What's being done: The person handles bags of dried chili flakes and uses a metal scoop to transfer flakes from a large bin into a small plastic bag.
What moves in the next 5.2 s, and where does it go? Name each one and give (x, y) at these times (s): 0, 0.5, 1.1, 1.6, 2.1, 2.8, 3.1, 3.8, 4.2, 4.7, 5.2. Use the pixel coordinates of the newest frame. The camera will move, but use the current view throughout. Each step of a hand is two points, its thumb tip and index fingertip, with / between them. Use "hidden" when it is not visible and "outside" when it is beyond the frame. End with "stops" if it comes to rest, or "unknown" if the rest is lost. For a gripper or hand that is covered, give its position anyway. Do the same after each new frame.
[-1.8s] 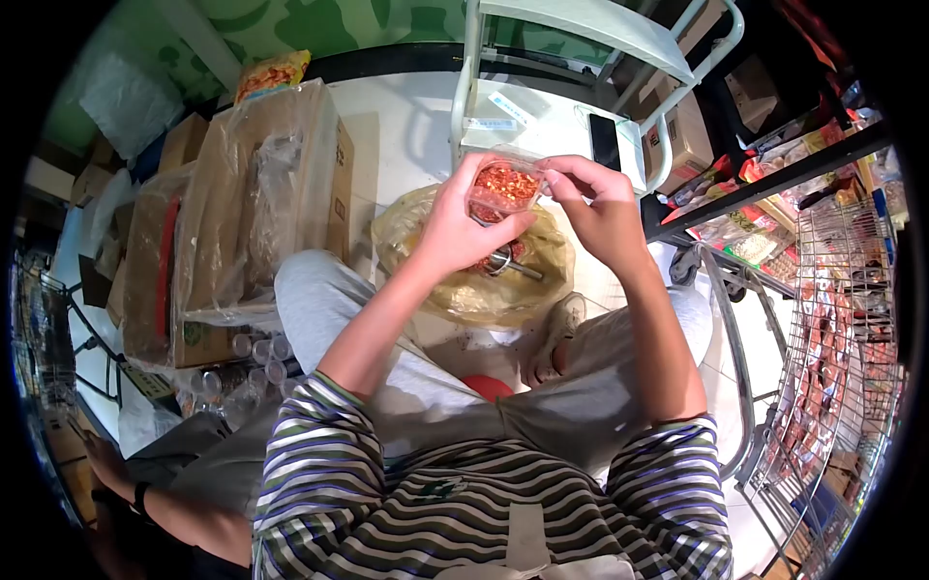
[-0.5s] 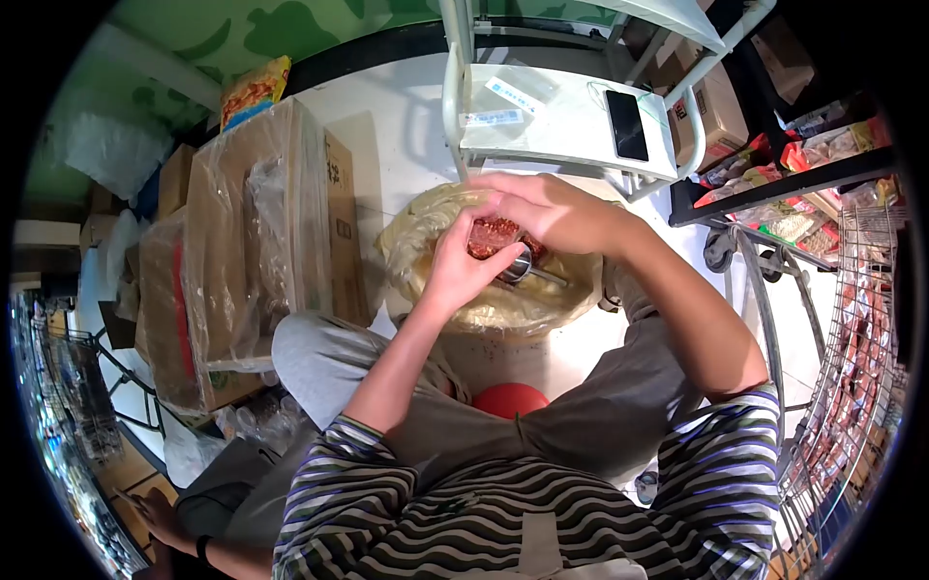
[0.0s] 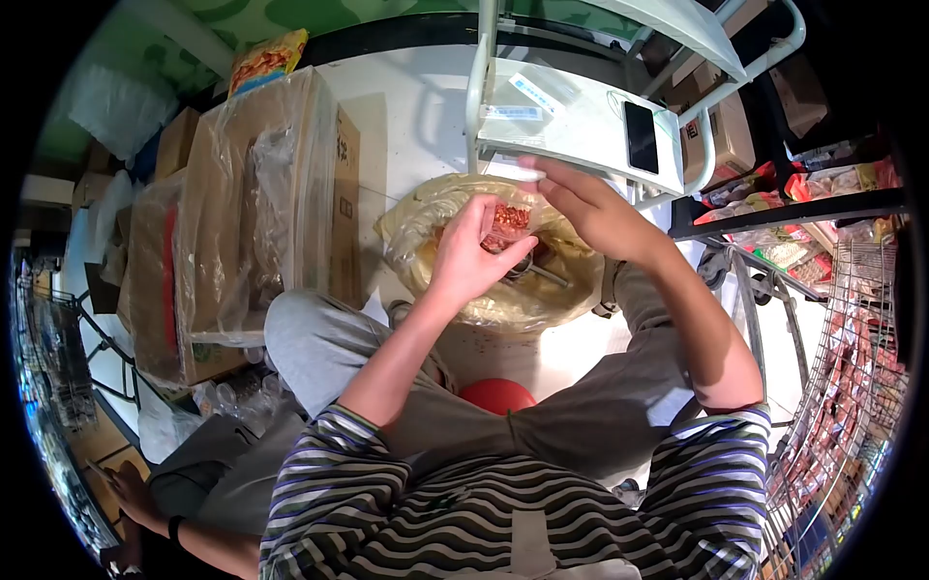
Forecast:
small clear bag of chili flakes: (507, 225) (512, 212) (531, 233) (532, 237) (527, 233) (538, 261) (537, 266) (529, 274) (516, 291) (522, 284) (519, 298)
left hand: (525, 242)/(499, 207) (534, 232)/(505, 196) (556, 263)/(551, 218) (547, 236)/(528, 200) (515, 200)/(521, 188) (533, 223)/(536, 218) (539, 234)/(541, 224) (525, 230)/(529, 230) (505, 251)/(508, 259) (495, 241)/(507, 241) (492, 254)/(509, 259)
right hand: (544, 187)/(523, 160) (556, 184)/(538, 140) (560, 197)/(540, 138) (566, 222)/(563, 215) (568, 201)/(565, 204) (549, 209)/(553, 208) (548, 211)/(551, 213) (545, 219)/(544, 215) (538, 253)/(531, 224) (529, 248)/(527, 243) (522, 260)/(519, 262)

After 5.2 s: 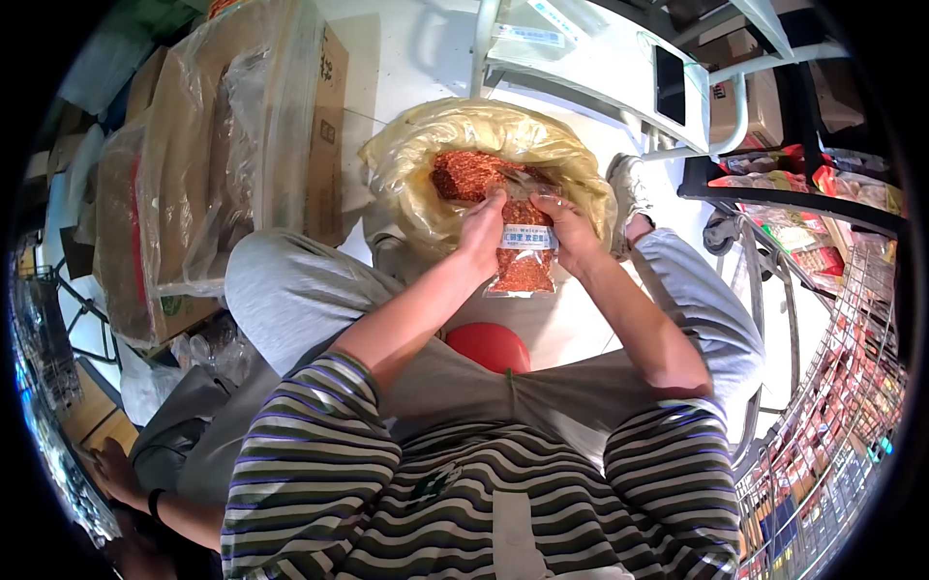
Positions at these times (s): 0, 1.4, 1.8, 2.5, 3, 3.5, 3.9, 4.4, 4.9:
left hand: (498, 189)/(517, 196) (493, 202)/(501, 210) (490, 200)/(496, 205) (489, 200)/(494, 207) (486, 201)/(491, 211) (491, 201)/(491, 210) (487, 201)/(490, 213) (486, 201)/(488, 211) (493, 188)/(493, 190)
right hand: (532, 198)/(528, 200) (513, 202)/(510, 206) (512, 201)/(507, 204) (510, 202)/(504, 208) (510, 204)/(503, 209) (509, 204)/(502, 207) (508, 205)/(502, 209) (508, 204)/(504, 208) (516, 194)/(512, 195)

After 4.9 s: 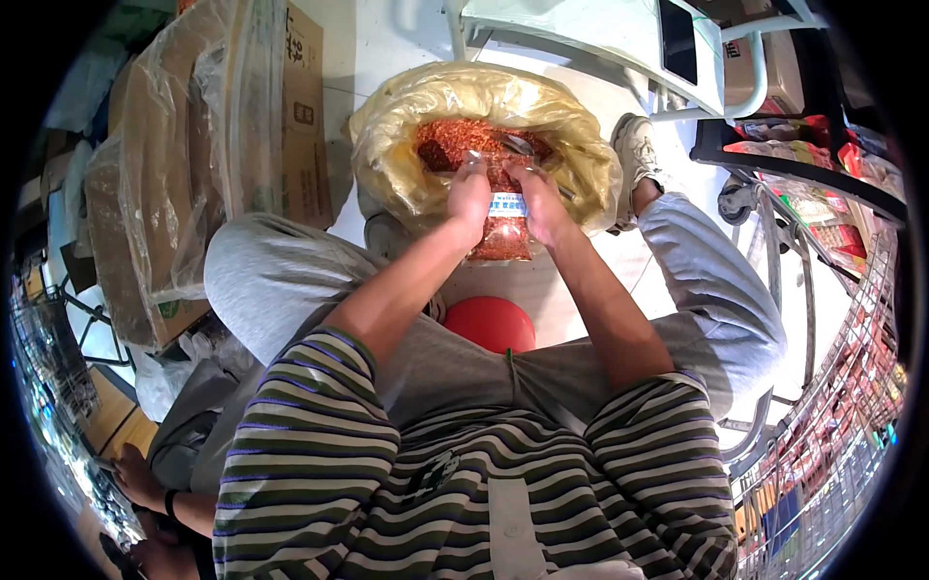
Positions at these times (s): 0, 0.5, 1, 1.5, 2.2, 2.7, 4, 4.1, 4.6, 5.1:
small clear bag of chili flakes: (504, 209) (524, 182) (513, 94) (490, 55) (513, 73) (512, 81) (460, 55) (476, 67) (503, 72) (499, 65)
left hand: (479, 159)/(481, 160) (472, 121)/(492, 112) (388, 101)/(428, 18) (579, 140)/outside (563, 98)/(490, 16) (558, 95)/(483, 24) (519, 75)/outside (550, 117)/outside (573, 129)/(466, 5) (570, 114)/outside
right hand: (506, 164)/(503, 164) (530, 137)/(538, 109) (526, 146)/(548, 10) (602, 91)/outside (630, 47)/outside (632, 31)/outside (618, 57)/outside (602, 72)/(557, 13) (608, 77)/(578, 24) (608, 78)/(584, 28)

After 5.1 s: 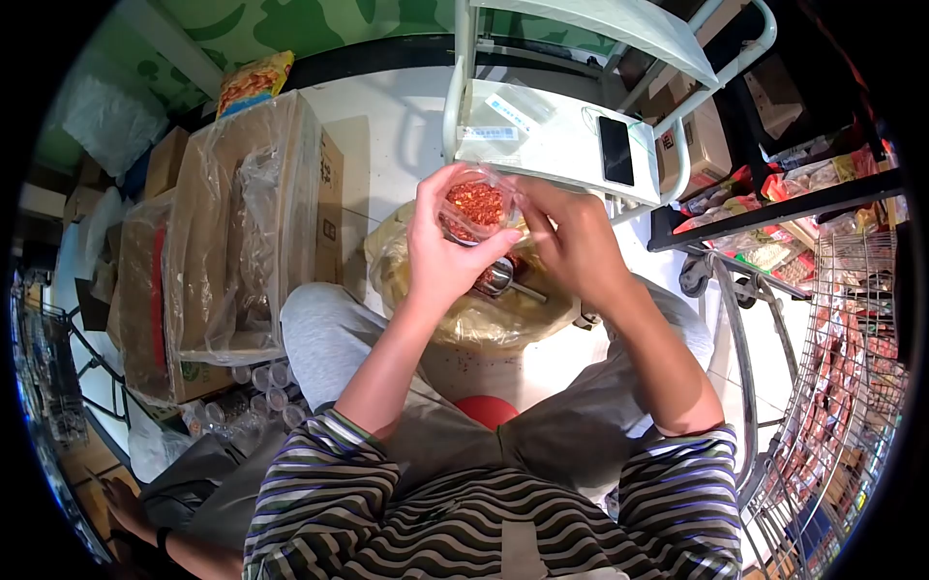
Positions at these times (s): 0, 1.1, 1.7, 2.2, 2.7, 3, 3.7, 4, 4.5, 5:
small clear bag of chili flakes: (476, 206) (492, 197) (493, 187) (490, 222) (505, 259) (514, 275) (515, 271) (512, 272) (508, 277) (503, 283)
left hand: (513, 228)/(459, 165) (490, 209)/(462, 154) (448, 182)/(457, 155) (489, 202)/(484, 170) (522, 245)/(524, 222) (524, 252)/(527, 244) (498, 222)/(510, 229) (491, 220)/(504, 230) (502, 235)/(506, 234) (496, 234)/(501, 233)
right hand: (528, 205)/(515, 181) (541, 187)/(527, 175) (542, 183)/(528, 168) (540, 197)/(525, 191) (529, 219)/(519, 202) (528, 224)/(530, 223) (529, 218)/(537, 222) (525, 218)/(533, 224) (519, 222)/(530, 230) (518, 239)/(532, 243)

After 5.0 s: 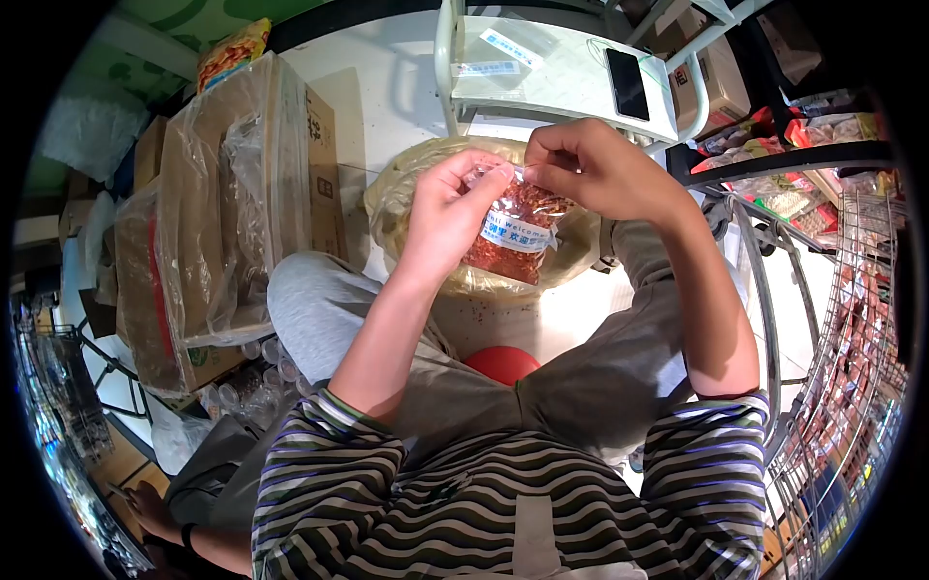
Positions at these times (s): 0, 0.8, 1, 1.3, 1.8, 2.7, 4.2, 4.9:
small clear bag of chili flakes: (515, 226) (505, 219) (504, 226) (503, 223) (513, 221) (491, 203) (496, 205) (491, 242)
left hand: (504, 170)/(509, 170) (500, 173)/(503, 170) (507, 180)/(509, 177) (504, 179)/(509, 178) (503, 176)/(504, 176) (458, 148)/(471, 152) (430, 143)/(475, 152) (451, 182)/(474, 191)
right hand: (530, 175)/(547, 179) (540, 176)/(542, 177) (537, 182)/(540, 183) (533, 180)/(536, 181) (534, 186)/(541, 182) (550, 173)/(554, 176) (545, 163)/(560, 180) (513, 186)/(516, 196)

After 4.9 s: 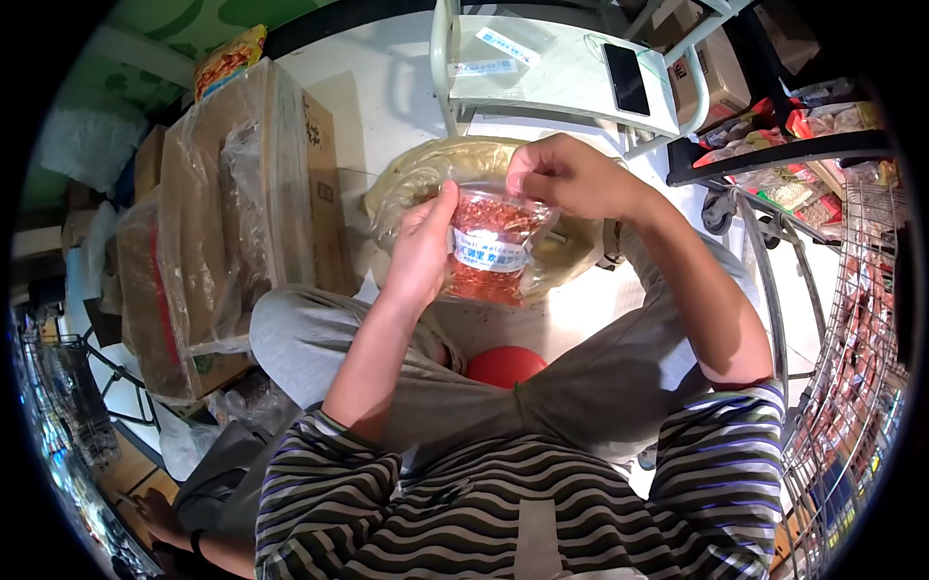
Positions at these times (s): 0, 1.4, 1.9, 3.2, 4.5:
small clear bag of chili flakes: (492, 244) (497, 257) (502, 252) (510, 245) (486, 274)
left hand: (450, 184)/(473, 193) (468, 196)/(491, 210) (472, 199)/(487, 218) (487, 205)/(495, 224) (467, 200)/(492, 209)
right hand: (513, 187)/(516, 196) (510, 200)/(516, 193) (514, 195)/(520, 195) (518, 201)/(509, 201) (539, 219)/(493, 207)

